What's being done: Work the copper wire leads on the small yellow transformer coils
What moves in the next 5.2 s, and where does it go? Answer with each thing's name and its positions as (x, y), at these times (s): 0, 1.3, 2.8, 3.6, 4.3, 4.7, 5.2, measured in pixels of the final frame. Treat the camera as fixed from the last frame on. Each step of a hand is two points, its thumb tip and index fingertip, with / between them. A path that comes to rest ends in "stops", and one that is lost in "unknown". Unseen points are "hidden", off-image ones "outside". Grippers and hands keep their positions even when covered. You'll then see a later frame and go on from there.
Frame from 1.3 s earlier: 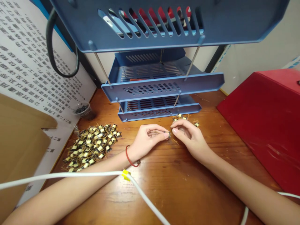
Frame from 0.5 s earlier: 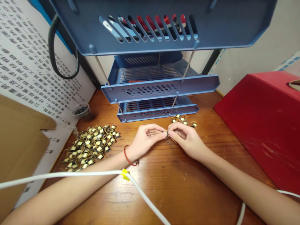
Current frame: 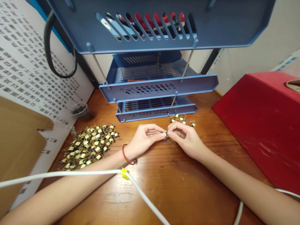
left hand: (168, 136)/(167, 134) (169, 137)/(167, 134) (166, 131)/(164, 129) stops
right hand: (167, 131)/(170, 135) (167, 132)/(170, 135) (169, 132)/(170, 136) (174, 131)/(173, 139) (169, 131)/(170, 134) (174, 129)/(174, 131) (170, 133)/(168, 137)

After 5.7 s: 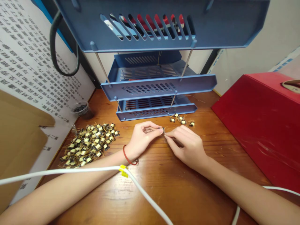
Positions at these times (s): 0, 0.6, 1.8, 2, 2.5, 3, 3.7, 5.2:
left hand: (166, 131)/(162, 130) (168, 135)/(166, 135) (165, 131)/(163, 131) (165, 132)/(163, 131) (165, 132)/(163, 130) (165, 131)/(162, 132) (165, 134)/(163, 134) (164, 131)/(162, 129)

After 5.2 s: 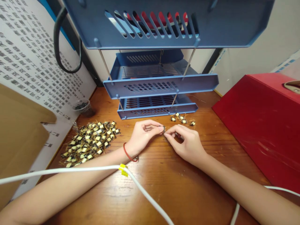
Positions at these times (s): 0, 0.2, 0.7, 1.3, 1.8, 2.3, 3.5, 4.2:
right hand: (167, 134)/(166, 137) (167, 134)/(166, 138) (171, 133)/(170, 132) (169, 130)/(169, 132) (168, 131)/(166, 133) stops

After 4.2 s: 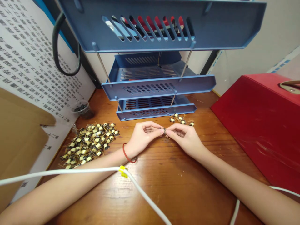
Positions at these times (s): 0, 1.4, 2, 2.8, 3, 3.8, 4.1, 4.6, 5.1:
left hand: (166, 132)/(164, 130) (166, 136)/(166, 137) (165, 131)/(163, 131) (164, 130)/(162, 129) (163, 130)/(161, 129) (166, 134)/(164, 135) (166, 135)/(165, 135) (165, 132)/(163, 132) (166, 132)/(163, 131)

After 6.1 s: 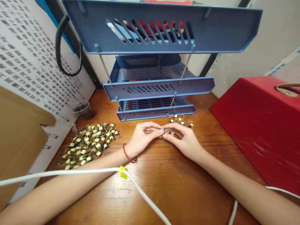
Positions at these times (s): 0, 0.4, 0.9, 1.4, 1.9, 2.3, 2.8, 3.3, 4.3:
left hand: (166, 133)/(164, 131) (166, 133)/(164, 131) (167, 133)/(164, 131) (166, 133)/(164, 131) (166, 135)/(165, 133) (165, 131)/(164, 124) (166, 134)/(165, 129) (161, 130)/(162, 127) (166, 136)/(166, 136)
right hand: (162, 136)/(161, 129) (166, 134)/(165, 132) (173, 122)/(165, 131) (166, 132)/(166, 133) (163, 134)/(166, 134) (166, 131)/(168, 133) (168, 129)/(168, 133) (164, 133)/(165, 130) (167, 131)/(155, 130)

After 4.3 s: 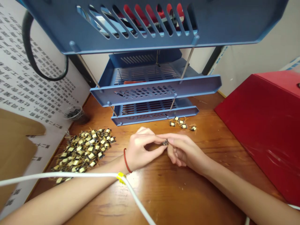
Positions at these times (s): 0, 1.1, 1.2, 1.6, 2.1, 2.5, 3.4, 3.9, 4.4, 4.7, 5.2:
small yellow transformer coil with copper leads: (165, 142) (160, 136) (160, 137) (165, 142) (164, 143) stops
left hand: (166, 145)/(166, 145) (161, 139)/(161, 138) (161, 139)/(161, 138) (166, 145)/(166, 142) (166, 146)/(165, 144) stops
right hand: (167, 139)/(154, 136) (166, 140)/(162, 131) (167, 138)/(162, 133) (167, 140)/(160, 137) (165, 142)/(159, 137) (165, 142)/(159, 137) (166, 143)/(160, 136) (166, 143)/(159, 136) (167, 144)/(161, 140) stops

